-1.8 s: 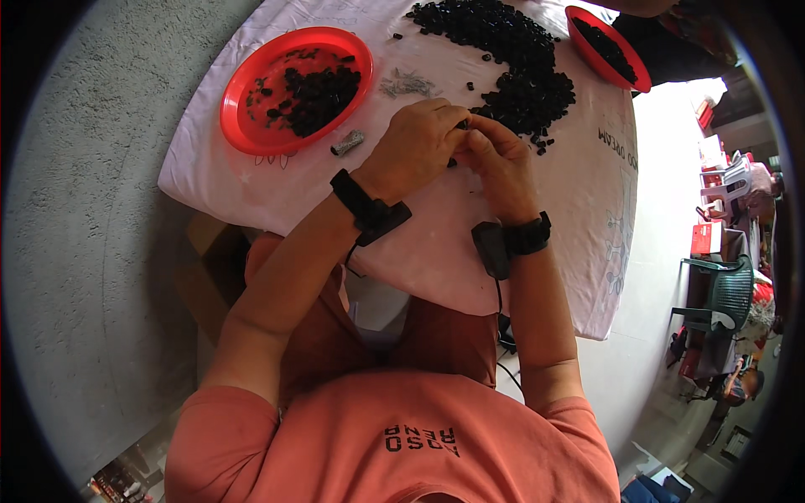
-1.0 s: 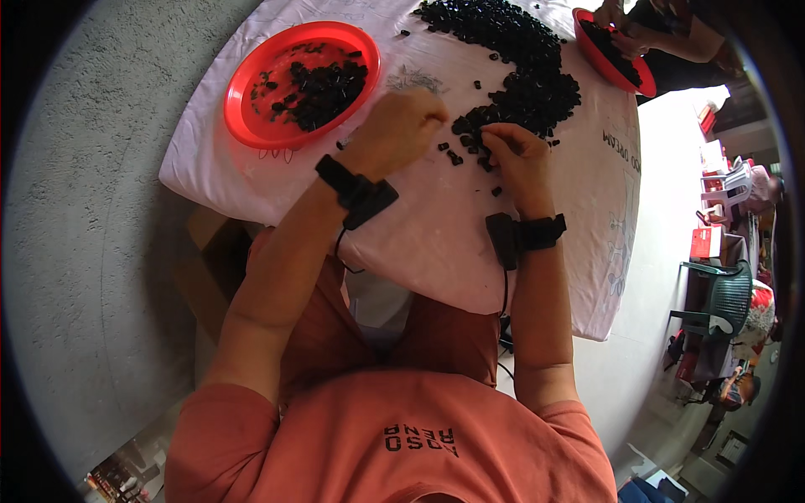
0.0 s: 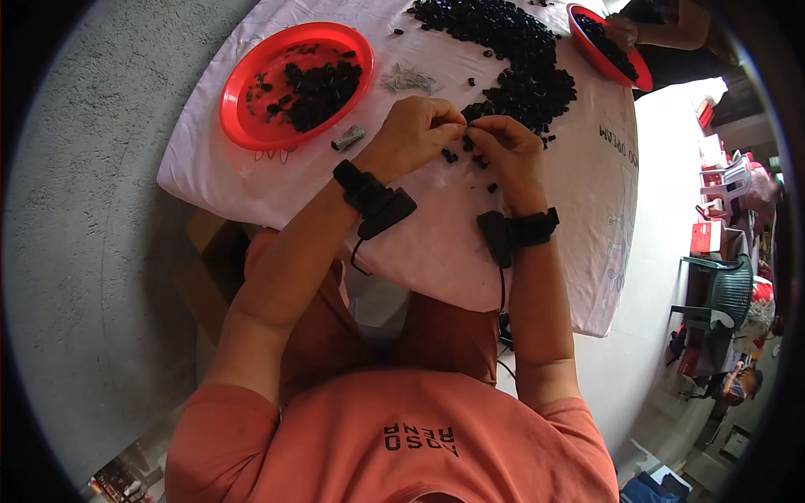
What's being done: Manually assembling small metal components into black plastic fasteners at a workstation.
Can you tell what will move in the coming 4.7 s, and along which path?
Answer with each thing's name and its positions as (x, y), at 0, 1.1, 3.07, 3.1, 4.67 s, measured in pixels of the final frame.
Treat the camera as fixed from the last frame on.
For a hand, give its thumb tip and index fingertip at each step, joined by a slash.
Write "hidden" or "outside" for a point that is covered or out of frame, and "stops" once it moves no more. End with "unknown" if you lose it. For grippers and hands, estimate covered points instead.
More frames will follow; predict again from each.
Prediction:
left hand: (456, 129)/(456, 127) (461, 121)/(462, 112) (403, 73)/(405, 73) (402, 74)/(406, 74) (454, 111)/(459, 107)
right hand: (471, 134)/(471, 125) (477, 132)/(471, 124) (491, 119)/(483, 113) (492, 120)/(483, 113) (469, 129)/(460, 118)

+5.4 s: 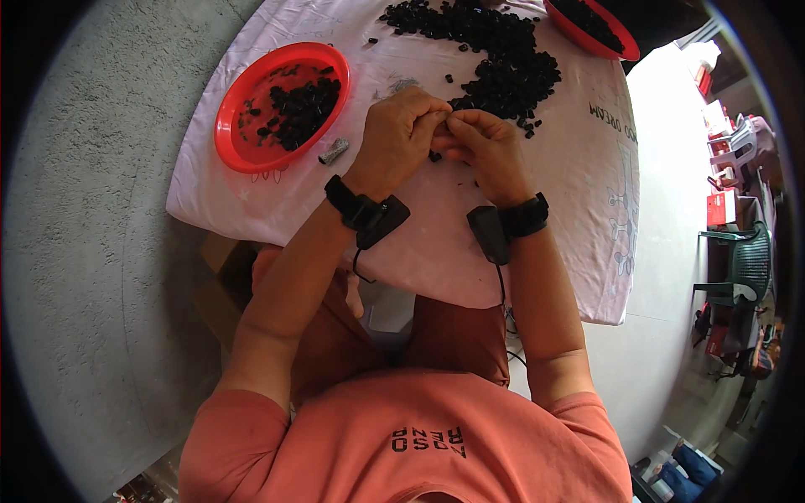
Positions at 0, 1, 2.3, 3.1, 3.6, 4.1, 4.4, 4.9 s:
small metal pin: (448, 117) (463, 113) (464, 113) (448, 123) hidden hidden hidden hidden
left hand: (437, 113)/(446, 108) (417, 154)/(423, 145) (427, 135)/(426, 126) (429, 115)/(439, 111) stops
right hand: (453, 121)/(442, 119) (474, 112)/(462, 109) (472, 113)/(463, 109) (458, 124)/(450, 122) (453, 127)/(445, 125) stops

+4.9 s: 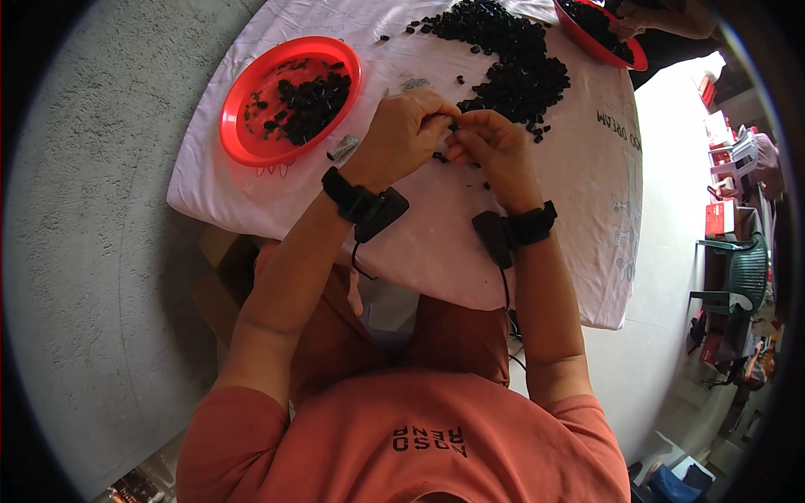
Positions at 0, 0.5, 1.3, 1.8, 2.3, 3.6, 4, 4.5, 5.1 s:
left hand: (443, 120)/(454, 112) (448, 118)/(458, 110) (451, 131)/(462, 111) (452, 134)/(459, 111) (453, 131)/(464, 112) (432, 127)/(441, 122) (429, 127)/(433, 123) (411, 100)/(418, 86) (384, 107)/(395, 98)
right hand: (462, 132)/(456, 121) (466, 127)/(465, 117) (463, 126)/(464, 116) (465, 124)/(467, 114) (462, 130)/(461, 111) (463, 137)/(462, 131) (465, 137)/(462, 128) (476, 124)/(470, 118) (480, 119)/(473, 112)

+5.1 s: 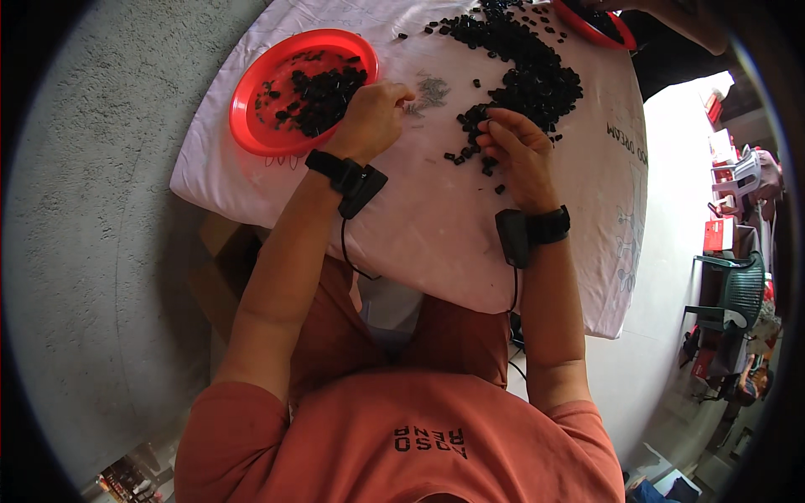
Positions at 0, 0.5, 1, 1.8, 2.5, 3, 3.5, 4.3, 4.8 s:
small metal pin: hidden (416, 115) (427, 123) (469, 128) (473, 127) (479, 125) (505, 119) (484, 125) (473, 129)
left hand: (400, 105)/(411, 97) (407, 117)/(406, 112) (421, 122)/(421, 120) (466, 120)/(468, 122) (469, 120)/(470, 120) (472, 121)/(476, 117) (453, 132)/(458, 127) (452, 122)/(459, 113) (449, 107)/(455, 100)
right hand: (496, 124)/(489, 117) (494, 126)/(484, 116) (484, 130)/(474, 121) (474, 138)/(466, 129) (473, 136)/(465, 127) (480, 132)/(470, 127) (515, 120)/(506, 113) (492, 127)/(483, 125) (480, 133)/(473, 130)

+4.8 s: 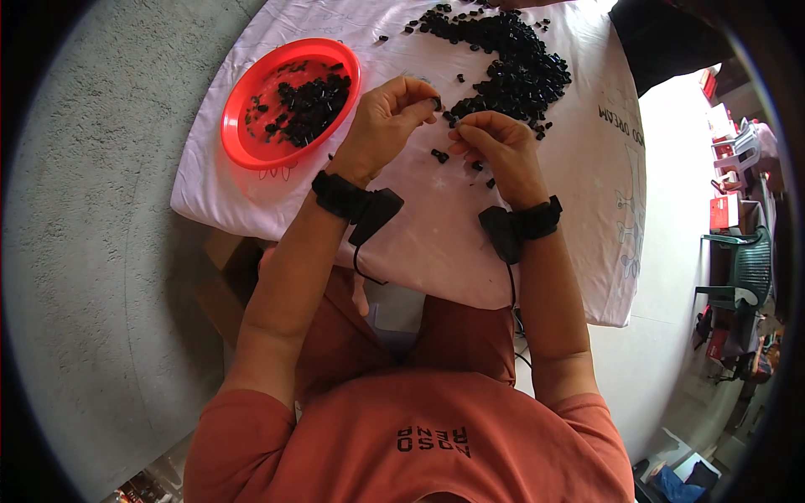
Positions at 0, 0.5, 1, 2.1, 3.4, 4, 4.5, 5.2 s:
small black plastic fastener: (436, 103) (454, 113) (457, 118) (459, 117) (456, 117) stops
left hand: (431, 106)/(437, 97) (445, 114)/(452, 105) (450, 119)/(453, 111) (448, 117)/(453, 110) (447, 116)/(452, 112) stops

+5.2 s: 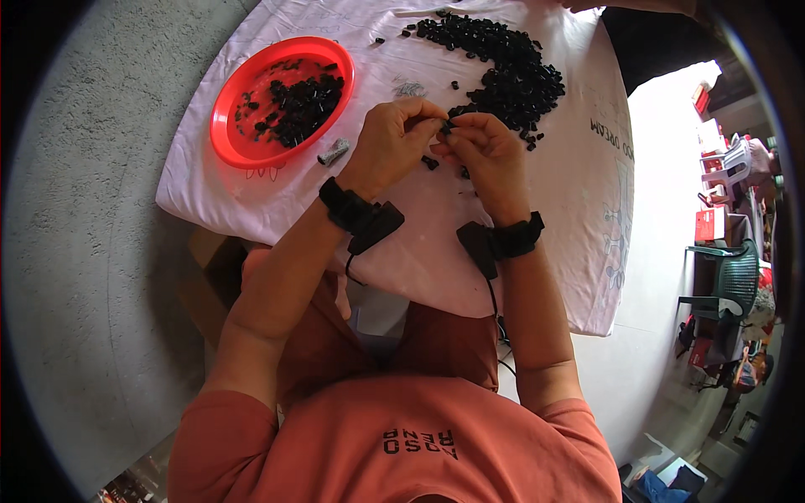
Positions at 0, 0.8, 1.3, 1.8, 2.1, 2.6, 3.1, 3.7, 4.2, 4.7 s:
small black plastic fastener: (445, 128) (440, 127) (445, 128) (449, 127) (449, 126) (447, 132) (444, 128) (445, 126) (433, 117) (307, 88)
left hand: (434, 122)/(443, 119) (432, 121)/(439, 122) (436, 122)/(439, 118) (440, 131)/(446, 117) (446, 139)/(450, 117) (445, 143)/(450, 121) (443, 140)/(447, 116) (442, 137)/(452, 115) (434, 121)/(435, 100) (312, 87)/(311, 78)
right hand: (453, 138)/(452, 124) (447, 137)/(449, 128) (453, 135)/(452, 125) (456, 135)/(456, 125) (458, 133)/(456, 120) (454, 138)/(458, 126) (454, 134)/(451, 120) (448, 140)/(445, 116) (460, 127)/(454, 106) (491, 116)/(484, 111)

